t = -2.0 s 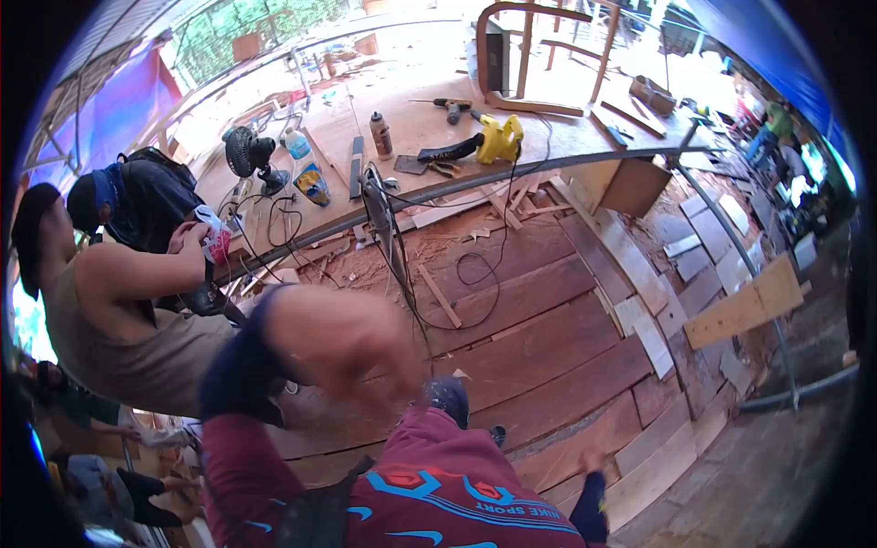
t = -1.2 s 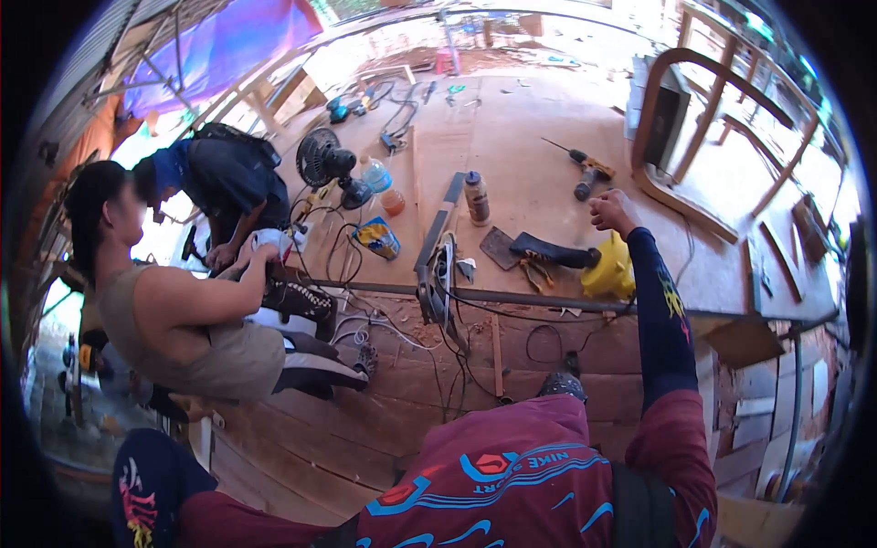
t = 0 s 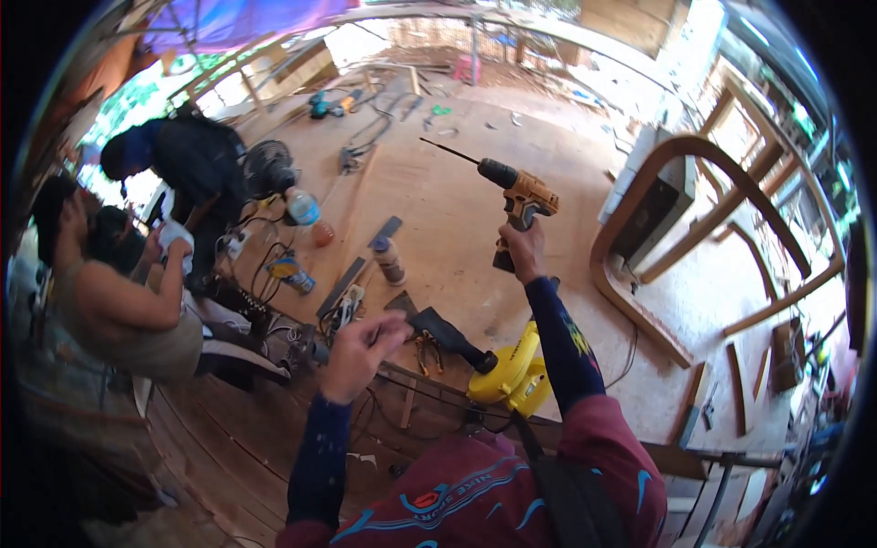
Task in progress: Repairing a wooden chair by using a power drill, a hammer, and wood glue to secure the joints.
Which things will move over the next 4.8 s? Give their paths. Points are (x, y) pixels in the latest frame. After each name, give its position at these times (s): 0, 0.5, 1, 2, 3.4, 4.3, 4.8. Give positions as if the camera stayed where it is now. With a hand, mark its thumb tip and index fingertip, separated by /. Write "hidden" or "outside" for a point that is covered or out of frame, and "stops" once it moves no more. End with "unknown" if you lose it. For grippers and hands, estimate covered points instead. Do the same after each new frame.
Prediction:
yellow-orange cordless drill: (523, 195) (304, 448) (284, 526) (320, 540) (179, 521) (122, 432) (114, 398)
long black drill bit: (448, 149) (201, 413) (215, 496) (291, 500) hidden hidden hidden
left hand: (401, 334)/(403, 313) (244, 436)/(262, 435) (249, 498)/(260, 495) (337, 541)/(327, 527) (184, 507)/(183, 509) (129, 428)/(129, 425) (123, 394)/(124, 391)
right hand: (502, 228)/(511, 220) (317, 461)/(300, 434) (298, 511)/(278, 496) (332, 517)/(329, 511) (183, 502)/(179, 497) (125, 422)/(129, 416) (117, 390)/(124, 386)

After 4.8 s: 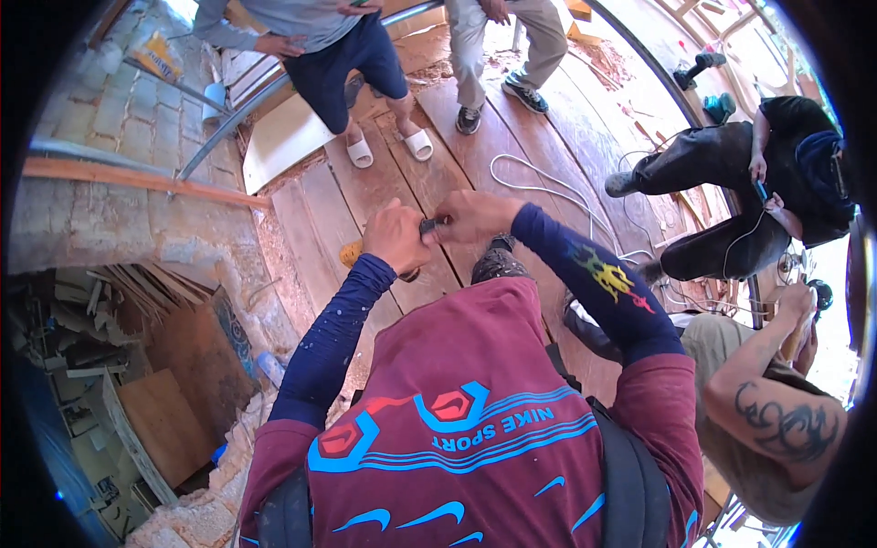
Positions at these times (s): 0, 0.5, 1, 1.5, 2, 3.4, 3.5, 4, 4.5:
yellow-orange cordless drill: (388, 247) (473, 160) (523, 94) (552, 47) (571, 50) (616, 34) (612, 35) (609, 34) (618, 23)
long black drill bit: hidden hidden hidden hidden hidden (685, 31) (674, 36) (649, 58) (664, 46)
left hand: (420, 240)/(417, 231) (497, 162)/(494, 155) (539, 99)/(536, 95) (572, 70)/(570, 65) (586, 63)/(585, 60) (618, 18)/(615, 22) (611, 18)/(612, 25) (610, 20)/(611, 28) (617, 18)/(617, 22)
right hand: (427, 238)/(444, 227) (514, 163)/(513, 157) (550, 104)/(555, 100) (583, 58)/(585, 66) (635, 77)/(630, 80) (674, 42)/(674, 34) (665, 45)/(665, 44) (646, 72)/(647, 73) (637, 30)/(639, 23)

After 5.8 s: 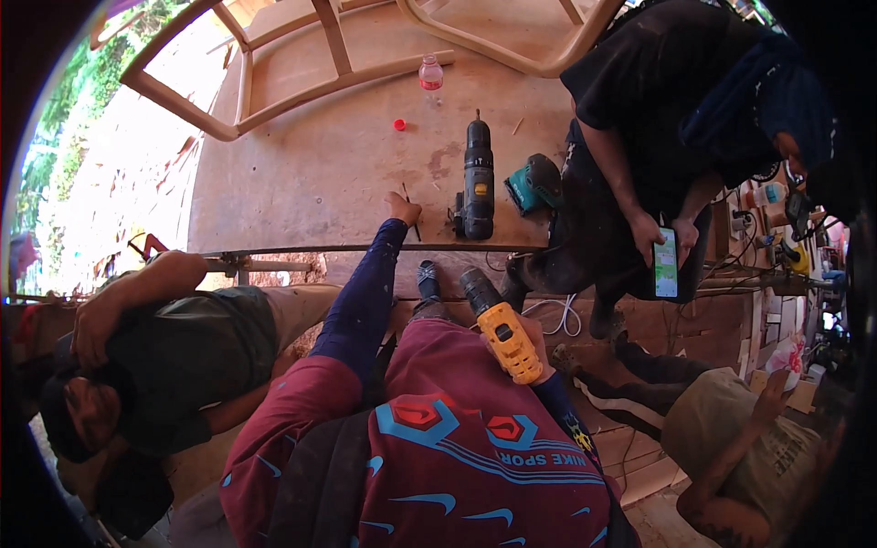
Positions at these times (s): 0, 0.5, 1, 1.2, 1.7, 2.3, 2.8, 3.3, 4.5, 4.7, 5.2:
yellow-orange cordless drill: (504, 333) (556, 390) (561, 467) (558, 464) (552, 530) outside outside outside outside outside outside
long black drill bit: (411, 212) (501, 281) (630, 353) (641, 401) (620, 514) outside outside outside outside outside outside
short silver twist drill bit: hidden hidden hidden (619, 415) (599, 514) outside outside outside outside outside outside
left hand: (412, 209)/(390, 201) (502, 264)/(509, 256) (666, 346)/(654, 358) (672, 403)/(658, 413) (637, 528)/(625, 530) outside outside outside outside outside outside
right hand: (502, 324)/(489, 320) (535, 395)/(537, 382) (562, 464)/(561, 454) (553, 451)/(563, 450) (556, 520)/(560, 518) outside outside outside outside outside outside

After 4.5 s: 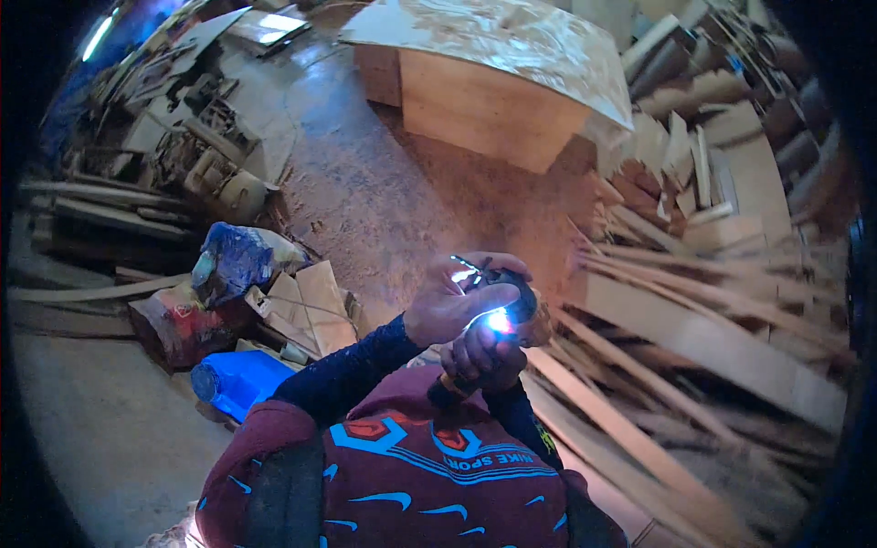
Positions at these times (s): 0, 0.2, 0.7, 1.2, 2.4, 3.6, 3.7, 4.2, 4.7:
yellow-orange cordless drill: (513, 312) (489, 201) (383, 74) (320, 26) outside outside outside outside outside
long black drill bit: (466, 264) (447, 166) (340, 75) (295, 26) hidden hidden hidden outside hidden
short silver twist drill bit: (463, 275) (410, 189) (339, 82) (296, 29) outside outside outside outside outside
left hand: (509, 290)/(518, 276) (489, 182)/(492, 171) (365, 63)/(366, 59) (311, 18)/(313, 16) outside outside outside stops
right hand: (511, 346)/(489, 349) (500, 236)/(483, 242) (394, 91)/(382, 104) (325, 33)/(317, 40) outside outside outside outside outside

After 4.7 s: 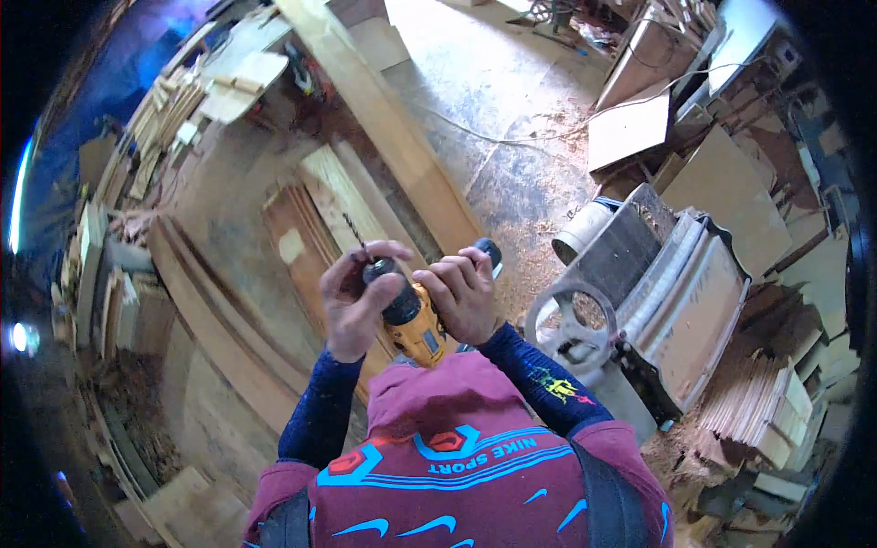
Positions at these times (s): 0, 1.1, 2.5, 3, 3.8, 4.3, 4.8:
yellow-orange cordless drill: (408, 315) outside outside outside outside outside outside
short silver twist drill bit: (358, 236) outside hidden hidden hidden hidden outside
left hand: (393, 274)/(393, 251) (462, 4)/outside outside outside outside outside outside
right hand: (425, 294)/(416, 272) outside outside outside outside outside outside

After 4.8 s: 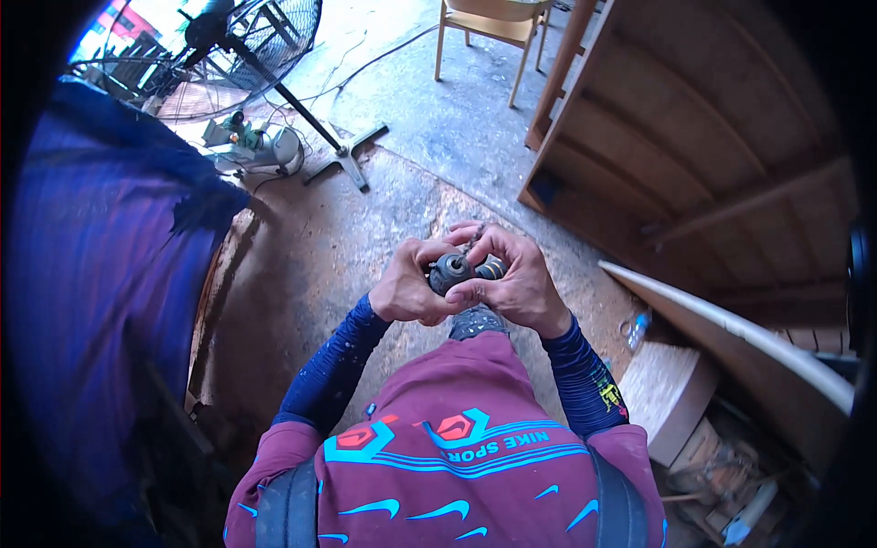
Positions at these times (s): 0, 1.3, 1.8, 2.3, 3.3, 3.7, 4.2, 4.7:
yellow-orange cordless drill: (456, 271) outside outside outside outside outside outside outside
short silver twist drill bit: (476, 237) hidden outside outside outside outside outside outside
left hand: (465, 306)/(469, 274) outside outside outside outside outside outside outside
right hand: (454, 302)/(445, 242) outside outside outside outside outside outside outside

